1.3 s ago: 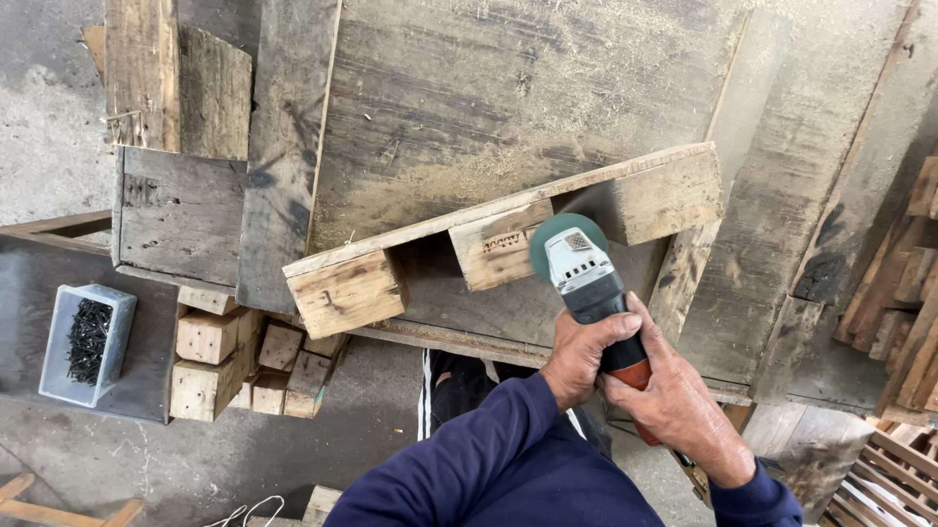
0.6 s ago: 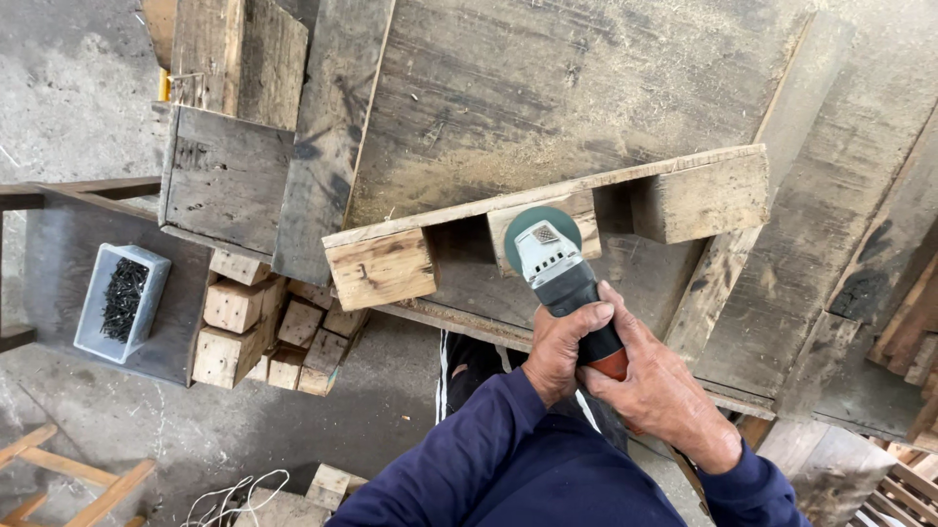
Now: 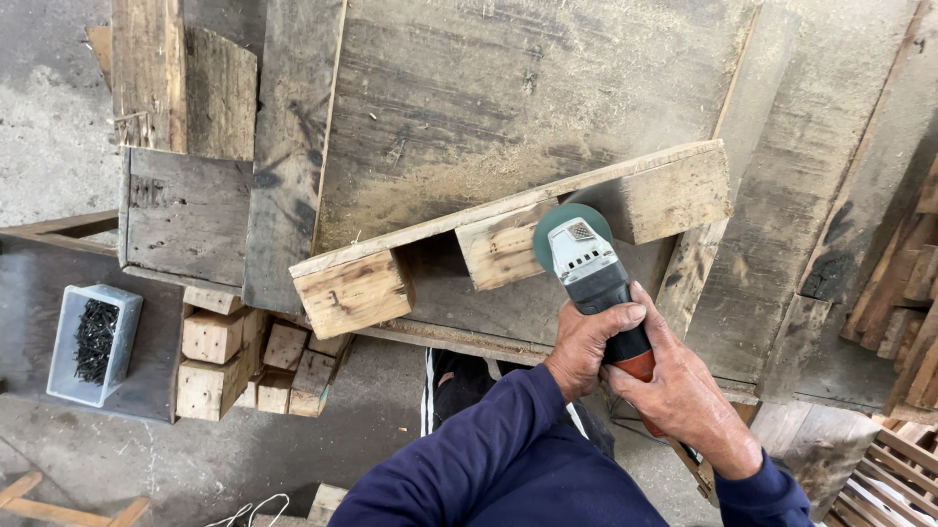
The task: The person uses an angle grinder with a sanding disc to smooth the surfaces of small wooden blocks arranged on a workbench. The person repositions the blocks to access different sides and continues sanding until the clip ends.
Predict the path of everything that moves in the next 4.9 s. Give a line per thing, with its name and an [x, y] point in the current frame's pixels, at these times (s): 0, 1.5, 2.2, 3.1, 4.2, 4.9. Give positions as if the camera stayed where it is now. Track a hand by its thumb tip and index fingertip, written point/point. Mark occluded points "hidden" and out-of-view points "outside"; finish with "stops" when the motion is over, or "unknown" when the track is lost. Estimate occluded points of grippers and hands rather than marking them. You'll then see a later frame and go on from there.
angle grinder with green sanding disc: [599, 293] [588, 297] [557, 288] [619, 261] [637, 249] [707, 234]
left hand: [636, 310]/[630, 296] [623, 317]/[619, 305] [591, 303]/[589, 292] [656, 276]/[651, 265] [675, 262]/[670, 257] [747, 250]/[738, 244]
right hand: [603, 370]/[638, 275] [595, 382]/[627, 288] [574, 370]/[595, 270] [621, 336]/[663, 255] [647, 332]/[674, 238] [708, 308]/[748, 234]

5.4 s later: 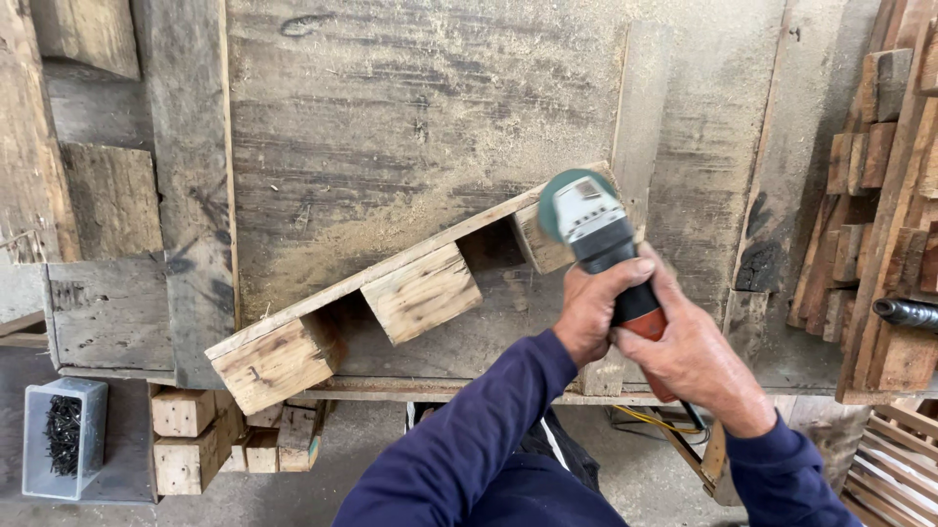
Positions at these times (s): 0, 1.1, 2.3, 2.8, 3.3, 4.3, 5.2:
angle grinder with green sanding disc: [607, 252] [584, 257] [517, 376] [497, 397] [482, 369] [488, 328] [451, 381]
left hand: [642, 268]/[642, 257] [619, 271]/[618, 262] [548, 387]/[544, 371] [533, 414]/[531, 397] [517, 380]/[517, 360] [519, 333]/[523, 324] [482, 382]/[482, 365]
right hand: [617, 332]/[650, 246] [596, 338]/[625, 251] [537, 462]/[549, 357] [510, 486]/[532, 378] [502, 452]/[518, 343] [521, 408]/[525, 311] [495, 458]/[485, 348]

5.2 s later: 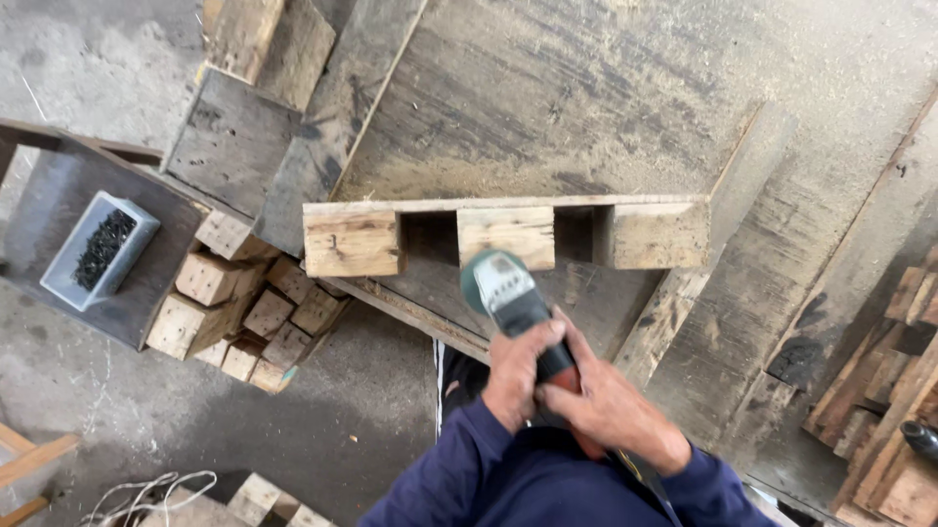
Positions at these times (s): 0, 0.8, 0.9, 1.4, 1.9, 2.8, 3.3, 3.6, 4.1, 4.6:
angle grinder with green sanding disc: [523, 318] [525, 305] [538, 327] [570, 303] [583, 272] [535, 299] [557, 298] [522, 293] [532, 319] [650, 327]
left hand: [555, 326]/[552, 319] [556, 323]/[558, 323] [569, 334]/[567, 328] [600, 320]/[594, 315] [616, 280]/[613, 276] [569, 309]/[566, 299] [592, 311]/[587, 301] [552, 306]/[555, 299] [561, 327]/[559, 319] [688, 347]/[681, 335]
right hand: [543, 394]/[562, 303] [550, 389]/[569, 305] [558, 401]/[573, 308] [588, 382]/[606, 300] [601, 343]/[618, 264] [558, 372]/[572, 280] [566, 369]/[593, 283] [544, 369]/[561, 280] [557, 394]/[567, 299] [659, 401]/[689, 323]

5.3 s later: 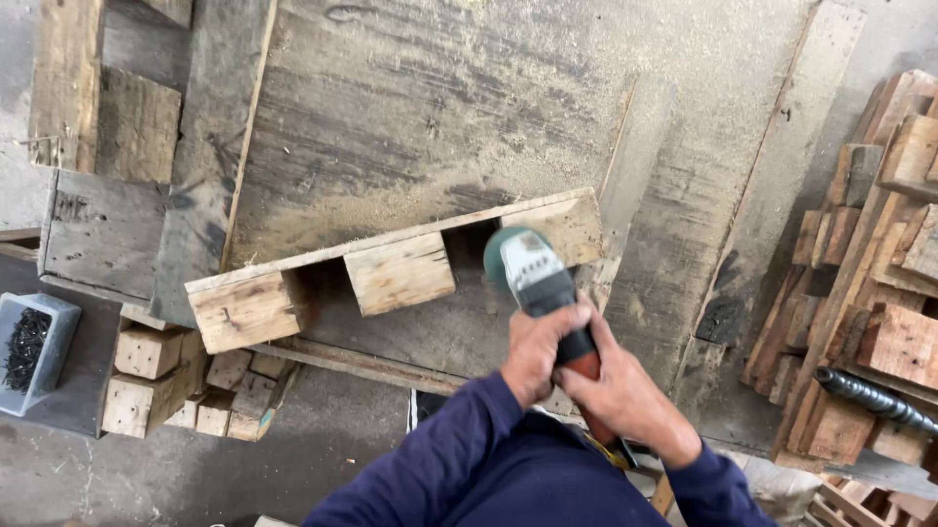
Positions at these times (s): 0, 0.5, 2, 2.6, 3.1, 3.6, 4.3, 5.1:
angle grinder with green sanding disc: [548, 299] [560, 298] [583, 292] [608, 275] [624, 277] [626, 248] [630, 261] [617, 285]
left hand: [580, 312]/[578, 302] [590, 310]/[590, 301] [616, 308]/[613, 298] [643, 290]/[638, 281] [662, 288]/[659, 283] [663, 260]/[657, 259] [667, 278]/[661, 272] [654, 301]/[647, 293]
right hand: [563, 376]/[587, 295] [580, 376]/[597, 289] [590, 365]/[620, 290] [613, 349]/[644, 269] [636, 347]/[660, 269] [634, 319]/[663, 251] [640, 332]/[670, 256] [622, 357]/[652, 282]

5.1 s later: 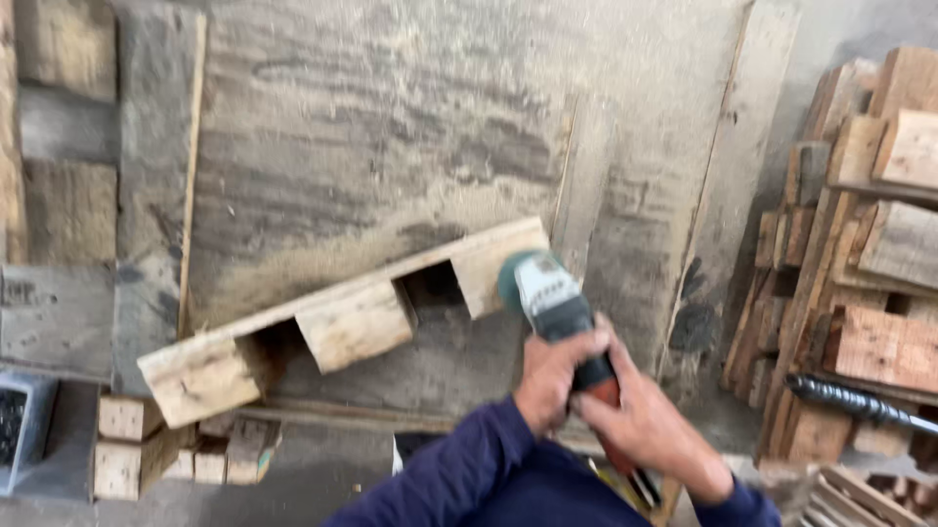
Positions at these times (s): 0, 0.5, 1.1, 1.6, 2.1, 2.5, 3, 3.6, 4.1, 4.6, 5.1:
angle grinder with green sanding disc: [564, 322] [537, 317] [523, 336] [460, 324] [542, 298] [579, 291] [513, 363] [552, 378] [609, 357] [533, 393] [569, 378]
left hand: [600, 336]/[596, 325] [569, 335]/[574, 328] [554, 350]/[556, 336] [488, 332]/[495, 319] [573, 309]/[576, 303] [611, 305]/[613, 299] [544, 377]/[546, 364] [585, 395]/[580, 378] [641, 382]/[638, 364] [565, 411]/[560, 391] [603, 397]/[595, 378]
right hand: [574, 399]/[599, 312] [558, 399]/[577, 306] [541, 416]/[562, 320] [490, 406]/[498, 307] [555, 379]/[581, 282] [588, 371]/[620, 284] [534, 451]/[549, 353] [568, 456]/[584, 358] [614, 430]/[650, 348] [548, 472]/[565, 378] [580, 449]/[602, 360]

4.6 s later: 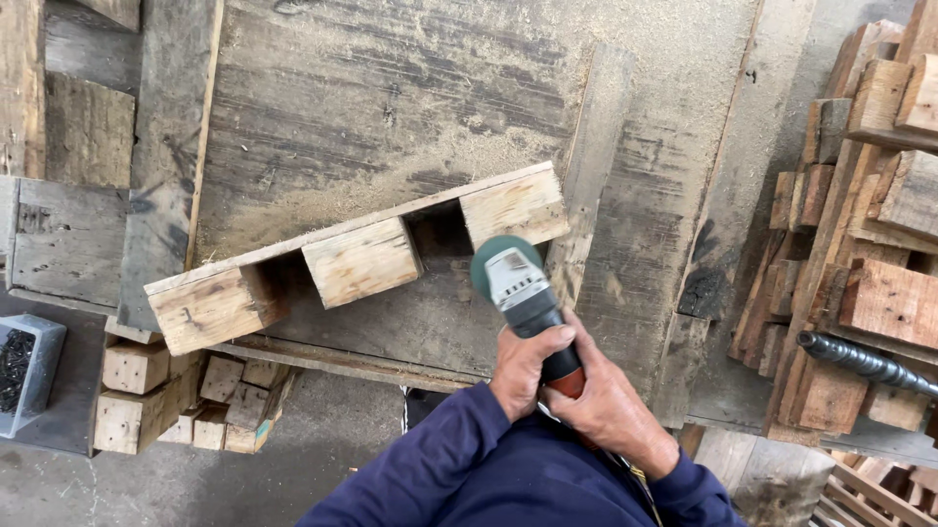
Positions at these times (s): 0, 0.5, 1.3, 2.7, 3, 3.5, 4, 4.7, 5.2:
angle grinder with green sanding disc: [533, 316] [571, 307] [603, 282] [577, 255] [544, 266] [609, 267] [580, 256] [572, 255] [553, 280]
left hand: [565, 333]/[562, 319] [605, 323]/[597, 309] [638, 304]/[633, 291] [609, 270]/[609, 264] [576, 276]/[574, 272] [644, 282]/[642, 276] [620, 267]/[609, 257] [606, 268]/[599, 258] [588, 291]/[583, 284]
right hand: [544, 391]/[567, 303] [577, 375]/[606, 292] [604, 359]/[643, 275] [581, 331]/[617, 251] [554, 340]/[581, 255] [611, 338]/[644, 259] [588, 324]/[615, 241] [580, 328]/[609, 250] [564, 353]/[588, 268]

